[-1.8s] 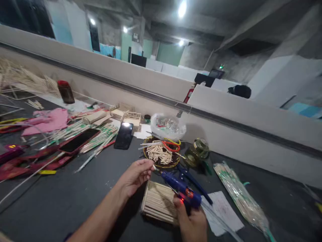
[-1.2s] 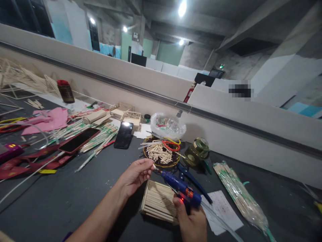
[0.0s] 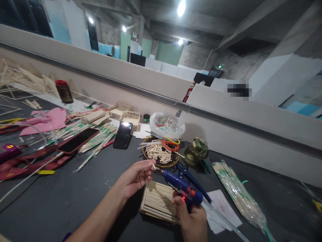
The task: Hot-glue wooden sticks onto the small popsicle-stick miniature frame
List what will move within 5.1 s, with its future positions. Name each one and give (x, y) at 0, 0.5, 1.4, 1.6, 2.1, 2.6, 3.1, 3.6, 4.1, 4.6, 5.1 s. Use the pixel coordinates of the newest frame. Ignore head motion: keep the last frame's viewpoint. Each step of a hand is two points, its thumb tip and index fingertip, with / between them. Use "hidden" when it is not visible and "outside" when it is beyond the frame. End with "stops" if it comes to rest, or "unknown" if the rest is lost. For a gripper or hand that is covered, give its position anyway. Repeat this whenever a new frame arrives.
blue hot glue gun: (185, 189) (185, 188) (192, 186) (194, 185) (232, 211) (230, 218) (233, 235) (233, 241) stops
short wooden stick: (153, 166) (153, 165) (155, 166) (153, 162) (149, 167) (153, 172) (154, 176) (154, 176) (150, 179) stops
left hand: (154, 164)/(155, 161) (153, 166)/(155, 161) (155, 164)/(154, 161) (151, 161)/(150, 158) (150, 165)/(150, 161) (153, 171)/(153, 169) (154, 173)/(155, 172) (152, 175)/(159, 167) (152, 176)/(158, 161) (147, 176)/(152, 164) (147, 178)/(154, 167)
right hand: (177, 195)/(174, 197) (177, 195)/(173, 198) (186, 193)/(179, 194) (186, 192)/(180, 195) (229, 215)/(229, 219) (229, 217)/(229, 222) outside (182, 184)/(176, 183) (154, 175)/(151, 176) stops

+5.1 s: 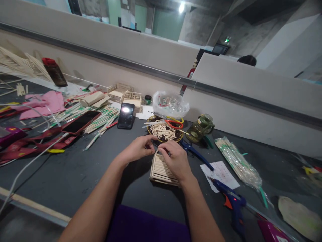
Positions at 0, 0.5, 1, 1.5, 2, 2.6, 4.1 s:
left hand: (154, 151)/(159, 142) (154, 151)/(159, 143) (155, 151)/(159, 143) (155, 151)/(160, 143) (155, 152)/(160, 143) (155, 153)/(160, 144) (158, 145)/(160, 144)
right hand: (161, 148)/(158, 150) (161, 148)/(158, 151) (160, 148)/(158, 151) (161, 149)/(158, 151) (161, 149)/(158, 151) (161, 149)/(158, 152) (176, 145)/(172, 145)

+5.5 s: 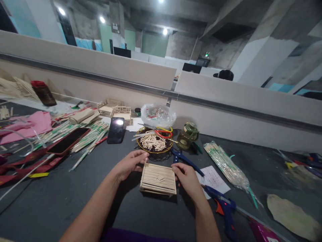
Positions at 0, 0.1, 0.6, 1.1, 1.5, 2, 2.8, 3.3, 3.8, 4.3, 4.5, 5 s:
miniature wooden stick frame: (158, 179) (158, 179) (158, 179) (158, 179) (158, 179) (158, 179) (158, 179) (158, 179) (159, 179) (157, 172) stops
short wooden stick: (146, 161) (146, 161) (146, 161) (146, 160) (145, 161) (146, 160) (146, 161) (145, 160) (144, 155) stops
left hand: (149, 154)/(149, 156) (149, 155)/(148, 157) (149, 156)/(149, 156) (149, 155)/(149, 157) (149, 155)/(149, 157) (149, 155)/(149, 156) (149, 155)/(149, 156) (149, 155)/(149, 157) (147, 153)/(149, 155) (142, 147)/(145, 151) (144, 148)/(145, 154) (147, 150)/(149, 158)

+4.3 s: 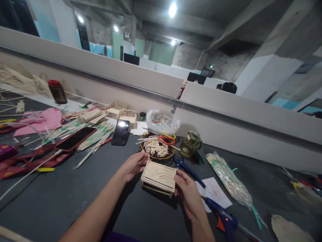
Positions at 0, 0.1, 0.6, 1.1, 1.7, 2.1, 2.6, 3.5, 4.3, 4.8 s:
left hand: (146, 151)/(149, 156) (148, 152)/(148, 159) (151, 154)/(152, 162) (151, 154)/(152, 162) (150, 153)/(151, 161) stops
right hand: (174, 175)/(174, 170) (174, 174)/(173, 170) (175, 174)/(174, 171) (176, 175)/(176, 173) (178, 174)/(175, 174) (166, 169)/(163, 172) (159, 168)/(157, 172) (170, 174)/(168, 179) (161, 170)/(158, 172) (169, 174)/(166, 176)

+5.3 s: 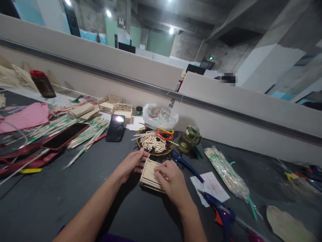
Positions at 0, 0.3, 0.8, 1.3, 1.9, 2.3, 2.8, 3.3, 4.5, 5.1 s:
short wooden stick: hidden hidden (181, 161) (176, 167) (176, 167) (175, 167) (175, 169) (175, 169) (171, 174) (169, 175)
left hand: (146, 149)/(149, 156) (146, 149)/(149, 156) (147, 149)/(150, 156) (147, 150)/(149, 156) (146, 149)/(148, 156) (145, 149)/(148, 156) (145, 149)/(147, 156) (145, 149)/(147, 157) (168, 172)/(168, 170) (174, 177)/(171, 176)
right hand: (158, 172)/(155, 174) (155, 172)/(153, 176) (184, 161)/(182, 159) (179, 166)/(174, 165) (179, 166)/(174, 165) (178, 167)/(173, 167) (179, 169)/(174, 170) (178, 169)/(174, 171) (177, 177)/(172, 176) (223, 214)/(224, 221)

